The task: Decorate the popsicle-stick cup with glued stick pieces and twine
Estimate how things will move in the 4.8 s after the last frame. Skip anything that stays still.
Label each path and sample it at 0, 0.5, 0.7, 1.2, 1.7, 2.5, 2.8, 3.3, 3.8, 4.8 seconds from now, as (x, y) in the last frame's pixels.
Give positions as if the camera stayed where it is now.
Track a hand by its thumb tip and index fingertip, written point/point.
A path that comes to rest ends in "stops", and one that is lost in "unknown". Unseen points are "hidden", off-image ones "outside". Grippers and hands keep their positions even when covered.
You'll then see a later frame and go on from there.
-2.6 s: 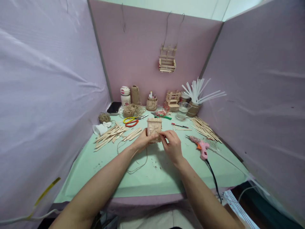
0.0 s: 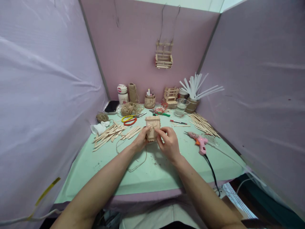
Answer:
popsicle-stick cup: (153, 128) (153, 129) (154, 129) (154, 129) (154, 128) (154, 129) (154, 129) (150, 126) (145, 122) (148, 123)
length of jute twine: (137, 166) (137, 166) (137, 166) (137, 166) (137, 167) (137, 167) (137, 167) (137, 166) (138, 166) (146, 163)
left hand: (151, 125)/(157, 127) (151, 126)/(158, 127) (152, 126)/(158, 128) (152, 126)/(159, 127) (151, 126)/(158, 127) (152, 127)/(159, 128) (152, 127)/(159, 127) (150, 126)/(154, 126) (146, 123)/(149, 121) (143, 126)/(151, 122)
right hand: (159, 135)/(154, 129) (160, 135)/(156, 127) (159, 136)/(154, 129) (159, 135)/(155, 128) (159, 136)/(155, 130) (158, 136)/(154, 129) (158, 135)/(154, 129) (162, 131)/(161, 134) (152, 140)/(154, 138) (159, 124)/(155, 124)

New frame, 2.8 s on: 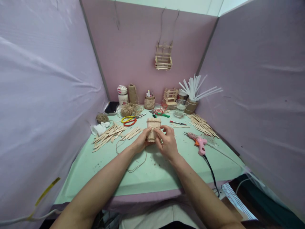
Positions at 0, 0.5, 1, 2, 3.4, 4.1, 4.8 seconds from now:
popsicle-stick cup: (154, 130) (150, 126) (145, 123) (147, 124) (142, 121) (148, 125) (147, 125)
length of jute twine: (137, 167) (137, 167) (138, 167) (146, 164) stops
left hand: (152, 128)/(158, 128) (150, 126)/(154, 127) (145, 124)/(149, 121) (143, 127)/(151, 123) (149, 125)/(144, 119) (153, 130)/(151, 123) (154, 129)/(153, 123)
right hand: (158, 136)/(154, 130) (162, 132)/(161, 135) (152, 140)/(153, 139) (159, 125)/(155, 125) (152, 131)/(152, 131) (157, 130)/(153, 130) (155, 131)/(154, 131)

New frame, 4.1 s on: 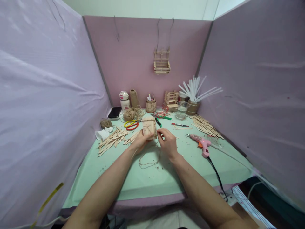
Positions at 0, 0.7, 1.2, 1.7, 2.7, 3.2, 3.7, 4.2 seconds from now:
length of jute twine: (148, 165) (148, 166) (148, 166) (149, 166) (151, 165) (157, 160) stops
right hand: (158, 133)/(155, 133) (156, 134)/(155, 134) (156, 132)/(156, 134) (156, 133)/(156, 134) (156, 141)/(156, 141) (157, 141)/(157, 141) (159, 142)/(158, 142) (159, 143)/(157, 145)

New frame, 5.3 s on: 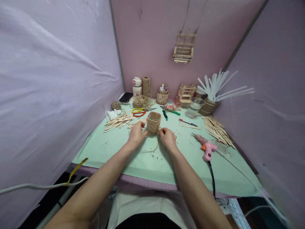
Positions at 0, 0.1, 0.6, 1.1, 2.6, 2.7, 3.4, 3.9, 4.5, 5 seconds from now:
pink hot glue gun: (208, 147) (208, 147) (208, 147) (208, 147) (208, 146) (208, 146) (192, 140) (177, 142) (172, 144) (172, 143)
left hand: (148, 132)/(146, 126) (151, 132)/(147, 122) (158, 132)/(155, 117) (157, 126)/(157, 118) (152, 120)/(156, 118) (152, 120)/(156, 118) (152, 123)/(157, 116) stops
right hand: (160, 130)/(158, 133) (160, 130)/(158, 133) (160, 128)/(159, 131) (161, 124)/(161, 128) (205, 143)/(211, 154) (203, 146)/(210, 156) (186, 142)/(182, 143) (170, 145)/(167, 147) (165, 147)/(162, 140) (165, 146)/(164, 137)

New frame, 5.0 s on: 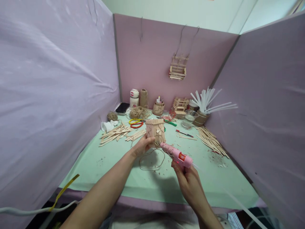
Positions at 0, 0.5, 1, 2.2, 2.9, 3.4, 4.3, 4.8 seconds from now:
pink hot glue gun: (179, 158) (180, 158) (180, 158) (208, 158) (212, 163) stops
left hand: (156, 138)/(160, 131) (156, 138)/(158, 130) (157, 139)/(158, 130) (155, 133)/(154, 126) (156, 134)/(157, 126) (156, 136)/(154, 127) (157, 136)/(159, 129) (157, 134)/(162, 131)

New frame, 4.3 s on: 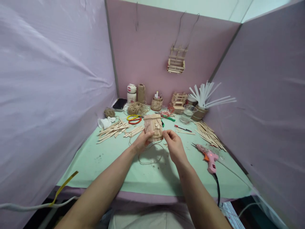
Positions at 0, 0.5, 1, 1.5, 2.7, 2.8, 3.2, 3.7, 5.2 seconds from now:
popsicle-stick cup: (153, 128) (154, 129) (155, 128) (155, 130) (155, 134) (156, 133) (156, 130) (156, 132) hidden
length of jute twine: (151, 162) (152, 162) (152, 162) (152, 162) (152, 164) (152, 164) (152, 161) (139, 144) (139, 144)
left hand: (155, 131)/(158, 124) (155, 130)/(160, 127) (159, 135)/(160, 125) (155, 130)/(160, 129) (159, 134)/(161, 128) (159, 134)/(159, 127) (159, 138)/(155, 125) (153, 137)/(149, 128) unknown
right hand: (163, 130)/(163, 136) (159, 133)/(163, 133) (164, 132)/(166, 131) (164, 132)/(164, 134) (162, 132)/(161, 131) (162, 132)/(162, 131) (163, 134)/(163, 133) (163, 139)/(165, 133) unknown

